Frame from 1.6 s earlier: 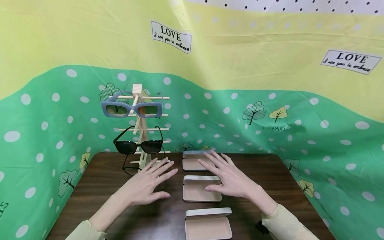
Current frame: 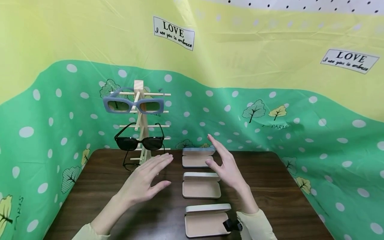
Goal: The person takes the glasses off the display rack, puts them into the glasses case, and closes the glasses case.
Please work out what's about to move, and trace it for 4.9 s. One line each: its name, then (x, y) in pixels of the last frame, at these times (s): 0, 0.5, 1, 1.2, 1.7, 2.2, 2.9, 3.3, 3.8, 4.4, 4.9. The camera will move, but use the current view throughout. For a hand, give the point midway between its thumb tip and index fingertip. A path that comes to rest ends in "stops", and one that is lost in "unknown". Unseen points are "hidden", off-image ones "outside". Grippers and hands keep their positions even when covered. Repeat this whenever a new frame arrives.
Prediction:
left hand: (176, 171) (162, 162) (146, 148) (138, 141) (110, 122) (104, 110) (110, 106) (109, 104) (111, 100) (112, 98) unknown
right hand: (212, 149) (210, 144) (205, 132) (201, 126) (193, 114) (188, 110) (175, 105) (170, 104) stops

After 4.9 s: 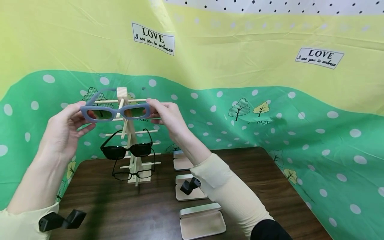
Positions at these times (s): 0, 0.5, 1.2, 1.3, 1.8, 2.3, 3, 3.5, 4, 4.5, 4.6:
blue-framed sunglasses: (116, 111) (120, 111) (142, 111) (145, 112) (163, 117) (178, 124) (189, 135) (191, 142) (190, 147) (189, 152) (189, 153)
right hand: (154, 108) (158, 106) (177, 103) (180, 103) (195, 109) (206, 116) (213, 125) (215, 131) (213, 137) (214, 145) (213, 146)

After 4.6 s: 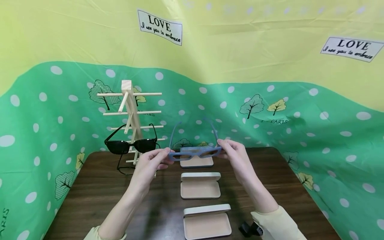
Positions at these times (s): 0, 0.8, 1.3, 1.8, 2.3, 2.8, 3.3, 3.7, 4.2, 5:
blue-framed sunglasses: (196, 153) (194, 161) (192, 164) (193, 166) (193, 168) (194, 170) stops
left hand: (177, 151) (177, 156) (176, 159) (176, 161) (177, 163) (177, 166) stops
right hand: (222, 146) (220, 150) (218, 153) (217, 155) (216, 157) (217, 158) (217, 159) stops

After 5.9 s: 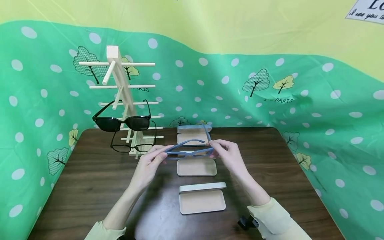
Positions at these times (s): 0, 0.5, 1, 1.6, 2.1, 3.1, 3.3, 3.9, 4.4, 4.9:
right hand: (215, 144) (215, 145) (217, 148) (217, 149) (217, 148) (215, 147) (215, 147) (215, 149) (215, 151) (216, 152)

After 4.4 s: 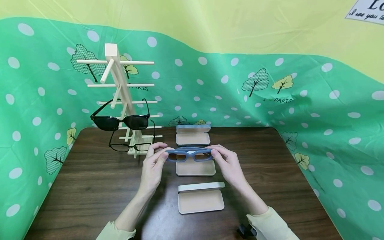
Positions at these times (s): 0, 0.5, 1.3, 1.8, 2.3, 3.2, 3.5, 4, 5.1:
blue-framed sunglasses: (190, 155) (192, 156) (194, 163) (194, 168) (194, 171) (199, 187) (200, 190) (200, 197) (201, 198)
left hand: (176, 152) (177, 153) (179, 162) (179, 166) (179, 170) (183, 187) (187, 195) (188, 203) (189, 202)
right hand: (214, 150) (215, 152) (219, 157) (218, 162) (217, 172) (222, 190) (224, 193) (225, 200) (223, 201)

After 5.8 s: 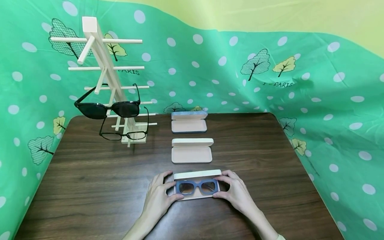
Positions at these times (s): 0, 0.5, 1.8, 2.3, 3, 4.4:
left hand: (185, 191) (185, 191) (185, 190) (184, 190) (177, 173) (184, 176)
right hand: (220, 189) (219, 187) (220, 185) (221, 183) (226, 166) (219, 173)

